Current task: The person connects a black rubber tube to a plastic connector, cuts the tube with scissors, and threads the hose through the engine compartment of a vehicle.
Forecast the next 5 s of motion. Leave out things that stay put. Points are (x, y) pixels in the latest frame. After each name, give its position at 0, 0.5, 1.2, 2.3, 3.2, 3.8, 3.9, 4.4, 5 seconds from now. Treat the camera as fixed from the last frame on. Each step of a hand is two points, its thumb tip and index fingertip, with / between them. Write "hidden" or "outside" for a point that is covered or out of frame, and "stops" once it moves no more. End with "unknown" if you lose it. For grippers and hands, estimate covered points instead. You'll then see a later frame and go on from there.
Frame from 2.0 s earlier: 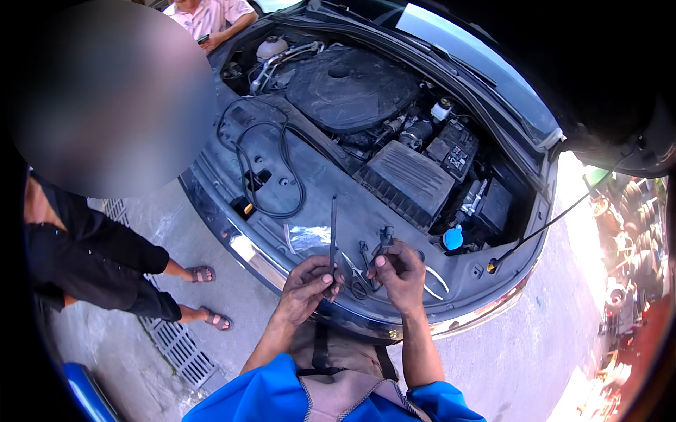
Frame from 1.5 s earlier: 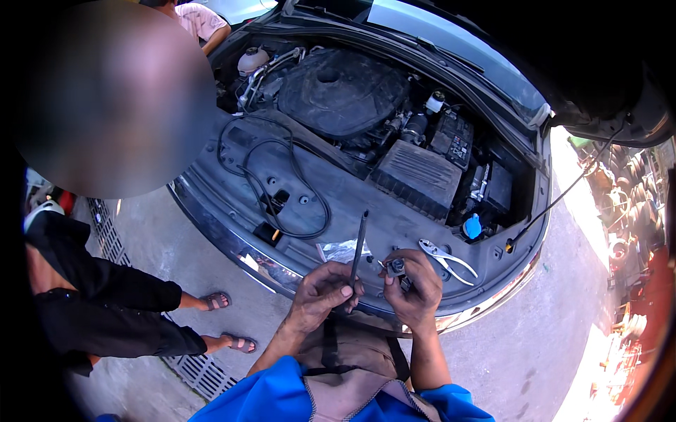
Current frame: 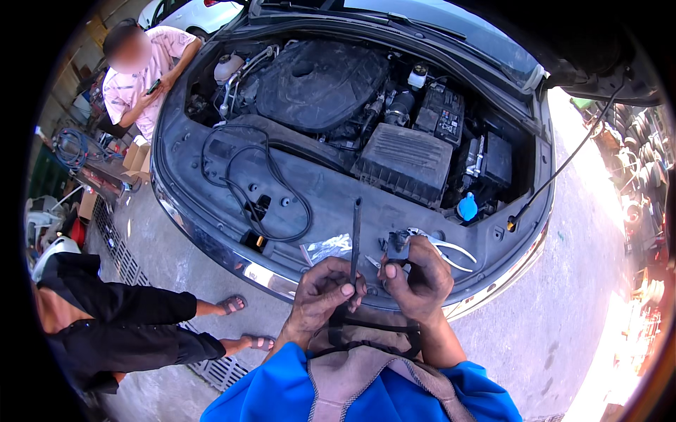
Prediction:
straight black rubber tube: (355, 249) (367, 255) (372, 262) (355, 259) (308, 254) (306, 246) (309, 246) (310, 242) (337, 233)
black connector with short tube stub: (399, 249) (409, 226) (417, 231) (415, 222) (486, 216) (471, 228) (470, 226) (465, 226) (442, 224)
left hand: (349, 287)/(355, 275) (354, 296)/(360, 284) (356, 302)/(360, 289) (348, 294)/(351, 281) (314, 284)/(315, 270) (310, 277)/(312, 264) (312, 276)/(314, 264) (319, 277)/(319, 265) (339, 266)/(337, 257)
right hand: (386, 265)/(395, 253) (399, 250)/(399, 243) (423, 249)/(401, 243) (423, 242)/(401, 241) (489, 231)/(469, 222) (474, 242)/(460, 233) (473, 241)/(459, 232) (469, 242)/(455, 234) (445, 230)/(437, 234)

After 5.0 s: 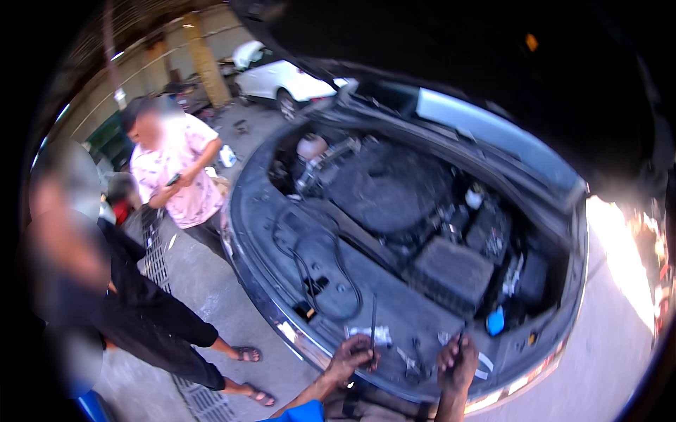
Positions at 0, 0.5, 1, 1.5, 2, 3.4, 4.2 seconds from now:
straight black rubber tube: (373, 327) (370, 324) (368, 321) (366, 320) (354, 316) (363, 309) (353, 292)
black connector with short tube stub: (463, 333) (427, 326) (416, 325) (417, 332) (404, 307) (384, 324) (378, 310)
left hand: (368, 354)/(368, 347) (369, 341)/(371, 334) (370, 339)/(372, 332) (370, 342)/(372, 333) (358, 341)/(366, 325) (381, 321)/(388, 317) (369, 299)/(386, 312)
right hand: (464, 339)/(457, 340) (432, 328)/(427, 331) (420, 332)/(419, 338) (423, 334)/(420, 339) (416, 318)/(409, 308) (392, 334)/(390, 328) (396, 321)/(400, 305)

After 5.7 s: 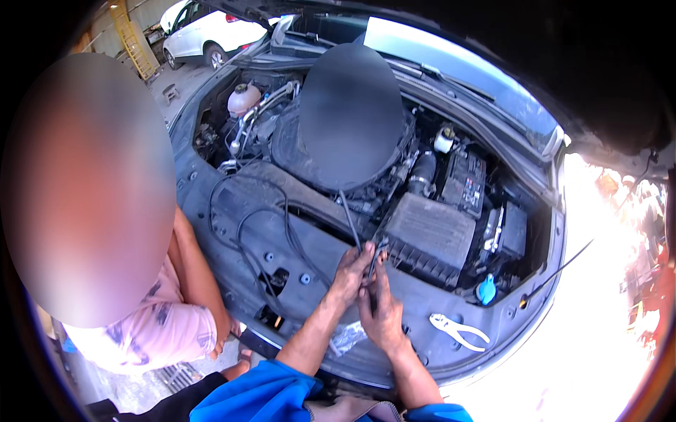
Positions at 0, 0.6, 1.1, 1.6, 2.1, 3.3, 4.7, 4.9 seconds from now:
straight black rubber tube: (355, 233) (352, 232) (352, 232) (341, 237) (329, 247) (332, 247) (342, 254) (346, 253)
black connector with short tube stub: (378, 251) (375, 252) (374, 249) (371, 250) (358, 256) (359, 260) (361, 268) (368, 269)
left hand: (368, 240)/(382, 256) (365, 239)/(379, 258) (363, 237)/(380, 256) (360, 246)/(374, 251) (349, 256)/(362, 257) (349, 255)/(365, 254) (354, 263)/(368, 274) (355, 263)/(374, 276)
right hand: (366, 290)/(383, 260) (360, 293)/(378, 262) (362, 290)/(378, 260) (364, 293)/(378, 262) (359, 296)/(368, 264) (359, 295)/(368, 264) (375, 295)/(380, 277) (382, 292)/(389, 273)

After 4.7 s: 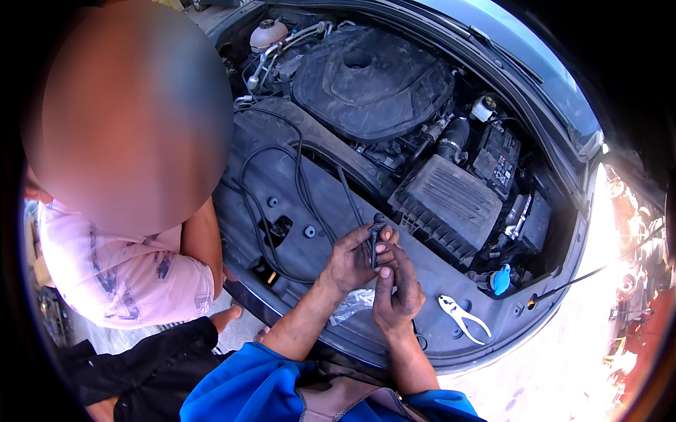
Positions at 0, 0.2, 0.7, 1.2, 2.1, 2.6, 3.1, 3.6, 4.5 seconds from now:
straight black rubber tube: (356, 211) (361, 210) (370, 207) (366, 206) hidden hidden hidden hidden (371, 215)
black connector with short tube stub: (376, 230) (383, 233) (385, 229) (381, 223) (372, 222) (365, 224) (371, 221) (376, 220) (391, 225)
black connector with longer tube stub: hidden hidden hidden hidden hidden (413, 311) (414, 302) (400, 238) (402, 235)
left hand: (368, 223)/(382, 238) (369, 224)/(389, 242) (368, 219)/(390, 237) (367, 216)/(382, 233) (366, 217)/(372, 233) (361, 221)/(369, 238) (365, 221)/(376, 236) (363, 222)/(384, 229) (383, 222)/(393, 240)
right hand: (385, 265)/(395, 245) (394, 262)/(405, 241) (390, 256)/(397, 231) (386, 251)/(392, 226) (378, 253)/(384, 226) (441, 305)/(446, 302) (415, 309)/(423, 309) (393, 246)/(405, 252) (411, 229)/(415, 222)

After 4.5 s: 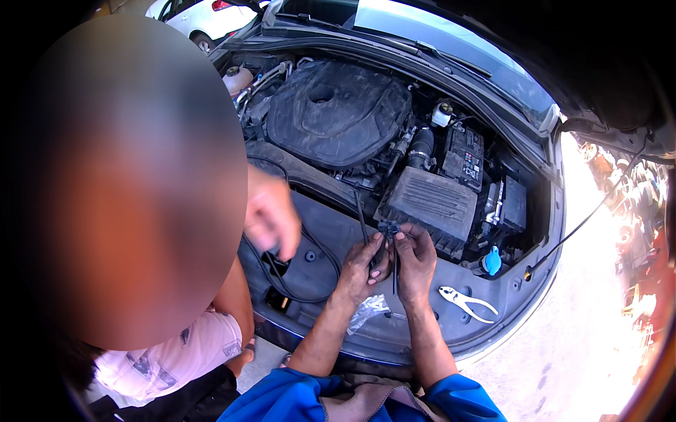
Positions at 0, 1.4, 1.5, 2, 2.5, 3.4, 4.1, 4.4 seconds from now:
black connector with short tube stub: (382, 235) (385, 235) (386, 235) (382, 233) (388, 233) (393, 243) (396, 241) (395, 238)
black connector with longer tube stub: (394, 241) (399, 242) (400, 242) (397, 241) (402, 239) (407, 248) stops
left hand: (375, 234)/(387, 247) (377, 237)/(390, 246) (377, 237)/(390, 246) (375, 236)/(387, 247) (379, 238)/(392, 247) (387, 243)/(396, 253) (392, 241)/(401, 251) (392, 239)/(401, 250)
right hand: (401, 235)/(403, 229) (412, 229)/(395, 237) (412, 228)/(395, 236) (406, 235)/(401, 229) (411, 233)/(407, 228) (410, 241)/(412, 236) (416, 238)/(417, 236) (417, 238)/(417, 235)

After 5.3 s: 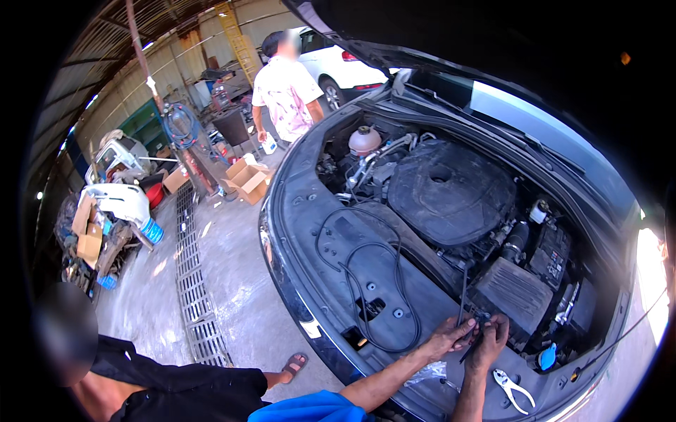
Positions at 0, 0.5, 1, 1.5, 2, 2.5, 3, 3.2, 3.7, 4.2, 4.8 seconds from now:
straight black rubber tube: (462, 302) (458, 303) (459, 302) (456, 303) (453, 304) (447, 304) (453, 304) (453, 304) (449, 301) (449, 300) (454, 316)
black connector with short tube stub: (476, 320) (473, 317) (474, 318) (473, 320) (472, 324) (470, 324) (474, 324) (475, 324) (470, 318) (468, 317) (466, 337)
left hand: (473, 321)/(475, 331) (469, 317)/(470, 329) (467, 319)/(469, 329) (467, 325)/(468, 331) (467, 330)/(468, 330) (465, 333)/(464, 331) (465, 332)/(466, 331) (465, 331)/(467, 331) (462, 321)/(469, 328) (459, 319)/(468, 329) (462, 339)/(456, 349)
right hand: (489, 321)/(491, 322) (482, 324)/(486, 320) (482, 327)/(486, 322) (479, 335)/(486, 327) (479, 335)/(488, 327) (483, 333)/(488, 326) (487, 331)/(489, 325) (491, 329)/(489, 323) (495, 324)/(490, 313) stops

